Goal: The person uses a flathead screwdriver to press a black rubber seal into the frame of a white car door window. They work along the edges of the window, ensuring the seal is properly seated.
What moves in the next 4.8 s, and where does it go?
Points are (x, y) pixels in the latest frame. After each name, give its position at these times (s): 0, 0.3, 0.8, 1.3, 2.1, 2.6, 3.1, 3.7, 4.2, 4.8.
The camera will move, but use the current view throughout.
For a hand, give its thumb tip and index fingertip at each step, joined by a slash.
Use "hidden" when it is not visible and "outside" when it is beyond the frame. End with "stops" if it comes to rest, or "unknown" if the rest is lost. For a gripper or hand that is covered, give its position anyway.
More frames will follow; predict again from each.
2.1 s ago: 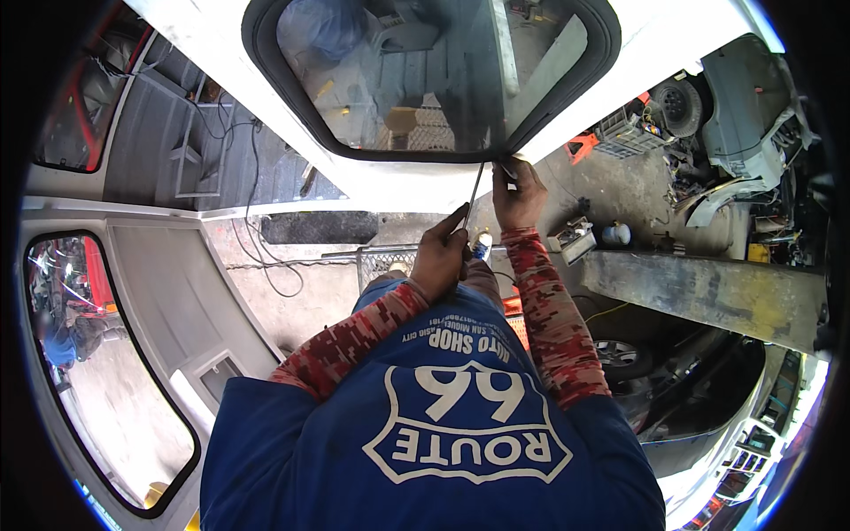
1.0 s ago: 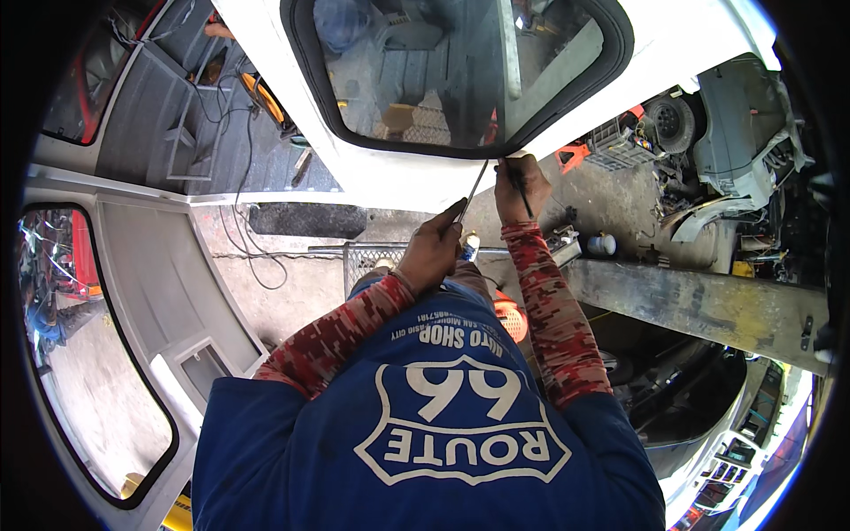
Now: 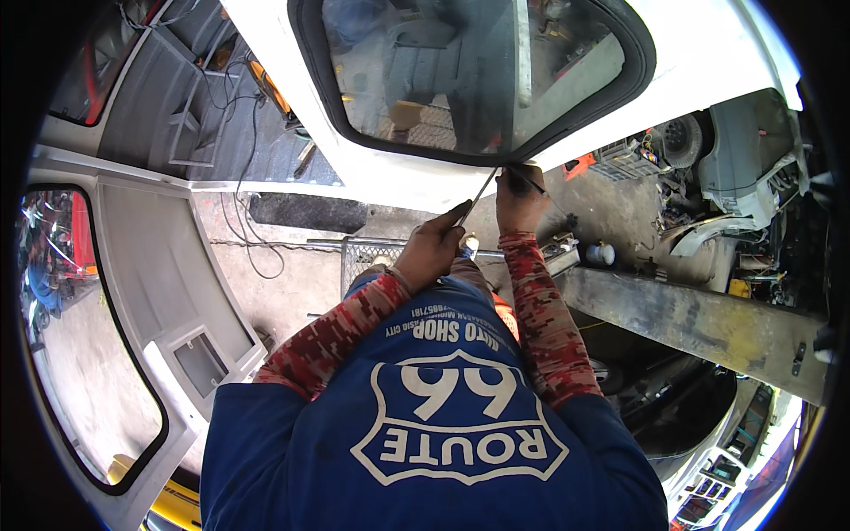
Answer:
flathead screwdriver: (469, 210) (463, 209) (462, 209) (460, 211) (467, 214) (472, 216) (469, 209) (451, 209) (454, 206) (439, 204)
black rubber seal strip: (526, 181) (528, 173) (531, 174) (535, 166) (530, 173) (524, 183) (526, 169) (520, 166) (521, 169) (522, 159)
left hand: (460, 233)/(465, 210) (452, 233)/(457, 210) (456, 230)/(459, 205) (450, 233)/(450, 211) (457, 232)/(462, 218) (463, 228)/(473, 222) (464, 231)/(461, 212) (445, 233)/(442, 213) (449, 234)/(449, 206) (430, 225)/(433, 201)
right hand: (504, 170)/(514, 167) (502, 170)/(512, 169) (500, 168)/(511, 170) (508, 171)/(514, 169) (518, 168)/(520, 163) (514, 172)/(520, 165) (508, 171)/(517, 169) (496, 169)/(503, 170) (496, 168)/(501, 171) (489, 166)/(495, 168)

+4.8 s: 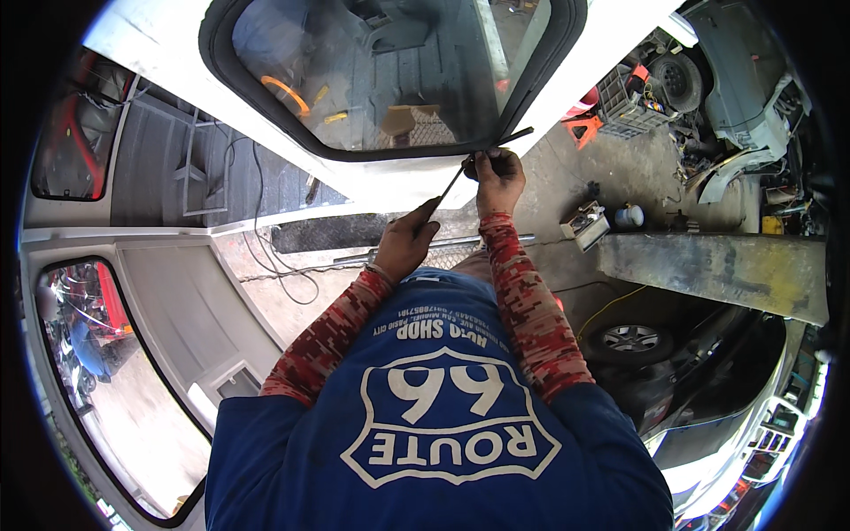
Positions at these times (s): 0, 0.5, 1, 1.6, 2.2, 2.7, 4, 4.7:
flathead screwdriver: (438, 202) (436, 202) (435, 194) (444, 191) (449, 189) (453, 192) (464, 216) (464, 211)
left hand: (434, 225)/(432, 200) (433, 226)/(432, 200) (428, 219)/(428, 197) (433, 219)/(435, 198) (440, 216)/(445, 195) (450, 200)/(456, 200) (464, 262)/(454, 223) (462, 240)/(461, 202)
right hand: (480, 152)/(486, 153) (475, 156)/(475, 157) (471, 162)/(465, 164) (474, 159)/(473, 159) (479, 158)/(480, 159) (489, 159)/(483, 158) (481, 151)/(485, 152) (483, 150)/(484, 150)

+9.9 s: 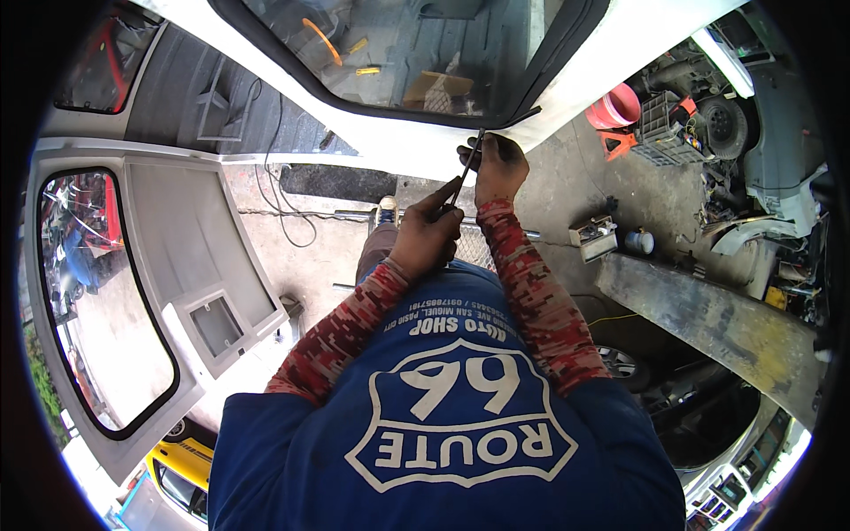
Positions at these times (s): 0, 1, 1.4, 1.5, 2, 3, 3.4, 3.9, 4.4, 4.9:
flathead screwdriver: (460, 183) (406, 157) (410, 151) (419, 147) (430, 146) (432, 154) (438, 165) (450, 176) (437, 178) (435, 187)
black rubber seal strip: (522, 118) (525, 123) (528, 128) (530, 127) (528, 126) (507, 120) (502, 123) stops
left hand: (460, 215)/(458, 183) (401, 165)/(413, 153) (399, 163)/(418, 148) (403, 155)/(417, 142) (432, 153)/(422, 159) (426, 156)/(415, 174) (432, 181)/(447, 155) (444, 195)/(453, 166) (436, 198)/(435, 170) (430, 219)/(431, 184)
right hand: (490, 133)/(484, 134) (495, 130)/(490, 133) (497, 132)/(490, 137) (496, 133)/(490, 138) (496, 132)/(492, 135) (486, 133)/(481, 130) (488, 132)/(482, 130) (480, 129)/(481, 130) (466, 138)/(462, 135) (460, 141)/(449, 136)

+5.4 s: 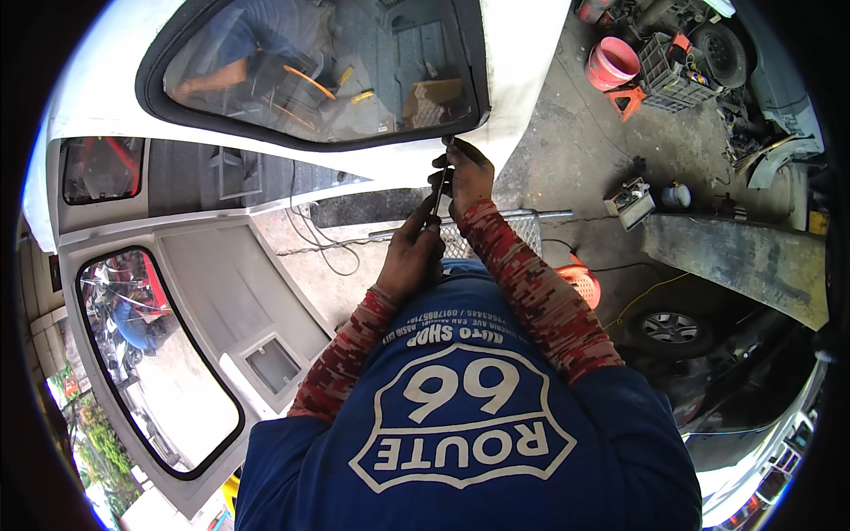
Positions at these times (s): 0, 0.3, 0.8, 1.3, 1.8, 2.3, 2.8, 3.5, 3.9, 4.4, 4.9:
flathead screwdriver: (437, 202) (440, 205) (451, 206) (463, 203) (482, 202) (489, 194) (491, 195) (477, 204) (477, 200) (475, 200) (485, 202)
black rubber seal strip: (475, 123) (485, 117) (495, 116) (499, 121) (509, 109) (491, 101) (498, 114) (489, 108) (492, 108) (481, 122) (486, 119)
left hand: (436, 230)/(436, 198) (441, 223)/(442, 193) (447, 227)/(452, 201) (459, 224)/(464, 200) (485, 219)/(481, 194) (503, 223)/(485, 189) (507, 220)/(485, 193) (490, 235)/(477, 205) (487, 231)/(475, 201) (483, 240)/(474, 209) (492, 239)/(485, 207)
right hand: (451, 147)/(442, 141) (454, 143)/(445, 137) (477, 138)/(474, 132) (478, 138)/(476, 132) (489, 116)/(489, 123) (491, 112)/(530, 106) (480, 117)/(531, 94) (486, 118)/(480, 125) (488, 121)/(478, 124) (481, 128)/(474, 134) (486, 129)/(470, 132)

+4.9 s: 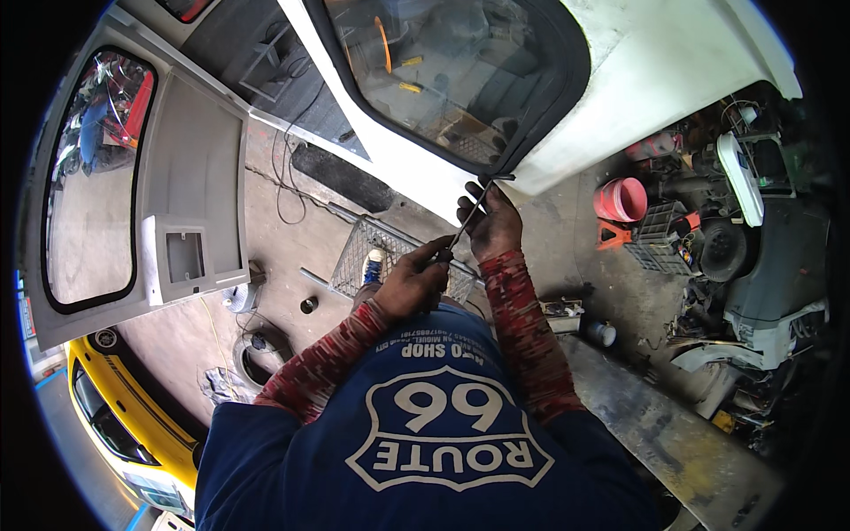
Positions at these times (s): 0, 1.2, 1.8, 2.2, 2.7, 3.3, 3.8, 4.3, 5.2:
flathead screwdriver: (456, 238) (460, 239) (471, 237) (451, 234) (448, 234) (408, 233) (410, 257) (468, 220) (469, 181)
black rubber seal strip: (501, 178) (507, 178) (510, 193) (513, 184) (530, 179) (505, 175) (518, 174) (490, 182) (486, 178)
left hand: (444, 268)/(452, 241) (450, 266)/(459, 241) (463, 263)/(466, 236) (444, 256)/(451, 227) (434, 262)/(445, 234) (393, 265)/(403, 232) (393, 290)/(397, 263) (456, 230)/(468, 200) (464, 191)/(460, 185)
right hand: (495, 185)/(481, 179) (502, 190)/(509, 178) (499, 185)/(505, 181) (503, 184)/(510, 179) (513, 187)/(515, 184) (514, 173)/(498, 181) (509, 177)/(498, 178) (493, 180)/(493, 181) (490, 182)/(476, 186)

